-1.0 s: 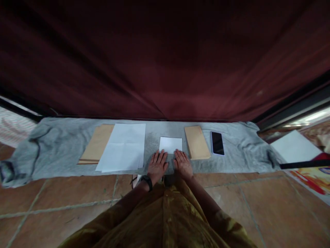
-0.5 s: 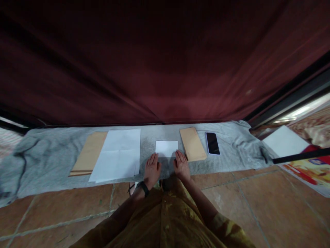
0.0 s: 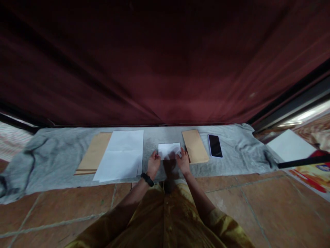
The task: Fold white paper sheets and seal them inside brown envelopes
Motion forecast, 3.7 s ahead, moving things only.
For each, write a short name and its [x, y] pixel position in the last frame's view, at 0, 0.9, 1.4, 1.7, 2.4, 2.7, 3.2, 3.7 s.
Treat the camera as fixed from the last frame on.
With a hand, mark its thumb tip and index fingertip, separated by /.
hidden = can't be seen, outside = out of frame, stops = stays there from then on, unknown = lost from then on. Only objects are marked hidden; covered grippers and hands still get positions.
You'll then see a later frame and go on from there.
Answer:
brown envelope: [95, 152] [95, 152] [95, 152] [95, 152] [95, 152] [94, 153] [88, 155] [83, 149]
right hand: [178, 155]/[180, 148] [171, 165]/[168, 157] [170, 167]/[167, 159] stops

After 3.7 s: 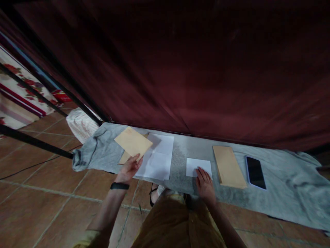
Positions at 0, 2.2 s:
brown envelope: [134, 143] [169, 173]
left hand: [134, 155]/[132, 152] [172, 188]/[176, 163]

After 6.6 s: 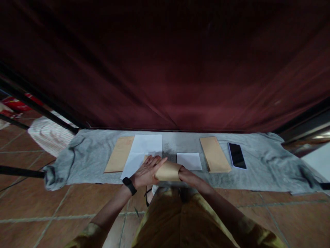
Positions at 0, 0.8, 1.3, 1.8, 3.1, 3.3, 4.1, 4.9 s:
folded white paper: [189, 161] [189, 161] [189, 161] [188, 161] [185, 165] [183, 164] [181, 162] hidden
brown envelope: [163, 170] [160, 165] [162, 166] [156, 163] [156, 164] [155, 164] [162, 164] [167, 163]
left hand: [159, 180]/[166, 159] [156, 176]/[155, 151] [155, 176]/[159, 154] [151, 173]/[157, 153] [152, 176]/[158, 154] [152, 176]/[157, 154] [158, 176]/[164, 154] [162, 175]/[169, 154]
right hand: [169, 167]/[167, 165] [181, 176]/[174, 169] [184, 167]/[179, 163] [197, 165]/[201, 158] [193, 165]/[192, 164] [191, 166]/[190, 165] [186, 165]/[184, 165] [182, 166]/[181, 168]

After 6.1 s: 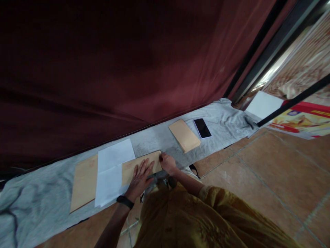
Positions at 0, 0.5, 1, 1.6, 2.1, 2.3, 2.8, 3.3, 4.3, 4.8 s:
brown envelope: [142, 167] [142, 168] [142, 168] [142, 167] [142, 167] [142, 168] [142, 168] [152, 146] [155, 148] [156, 149]
left hand: [150, 177]/[153, 163] [154, 174]/[156, 162] [156, 174]/[158, 163] [157, 173]/[153, 161] [158, 173]/[154, 162] [158, 173]/[156, 163] [158, 174]/[160, 165] [157, 172]/[159, 163] [158, 167]/[159, 160] [172, 172]/[169, 162]
right hand: [162, 159]/[162, 159] [161, 159]/[161, 160] [164, 165]/[161, 165] [165, 168]/[161, 170] unknown

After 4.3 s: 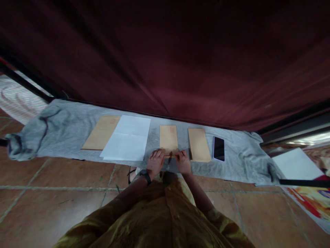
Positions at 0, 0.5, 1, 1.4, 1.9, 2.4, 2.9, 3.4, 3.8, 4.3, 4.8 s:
left hand: [163, 157]/[166, 152] [171, 169]/[173, 159] [170, 171]/[169, 159] [165, 169]/[165, 158] [163, 168]/[164, 156] [171, 162]/[171, 150] [171, 167]/[172, 152] [170, 166]/[171, 151] [165, 164]/[165, 150] [170, 166]/[171, 153] [170, 166]/[171, 154]
right hand: [177, 156]/[175, 156] [176, 156]/[175, 154] [171, 165]/[169, 156] [176, 159]/[175, 153] [175, 153]/[177, 155] [173, 148]/[175, 150] [175, 150]/[176, 145] [169, 160]/[169, 150] [170, 161]/[171, 151] [173, 159]/[171, 151] [167, 146]/[165, 141]

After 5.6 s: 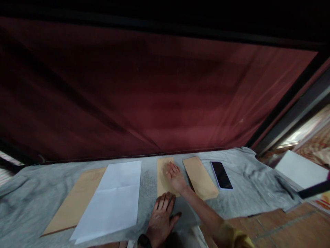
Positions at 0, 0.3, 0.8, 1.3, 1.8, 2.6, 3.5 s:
left hand: [178, 216]/[175, 198] [177, 215]/[175, 199] [170, 218]/[168, 198] [172, 215]/[169, 198] [176, 210]/[174, 195] [172, 211]/[175, 197] [171, 211]/[164, 195]
right hand: [167, 174]/[166, 167] [169, 189]/[166, 180] [172, 190]/[169, 179] [164, 195]/[161, 186] [163, 174]/[162, 167] [179, 206]/[173, 195] [180, 206]/[176, 195]

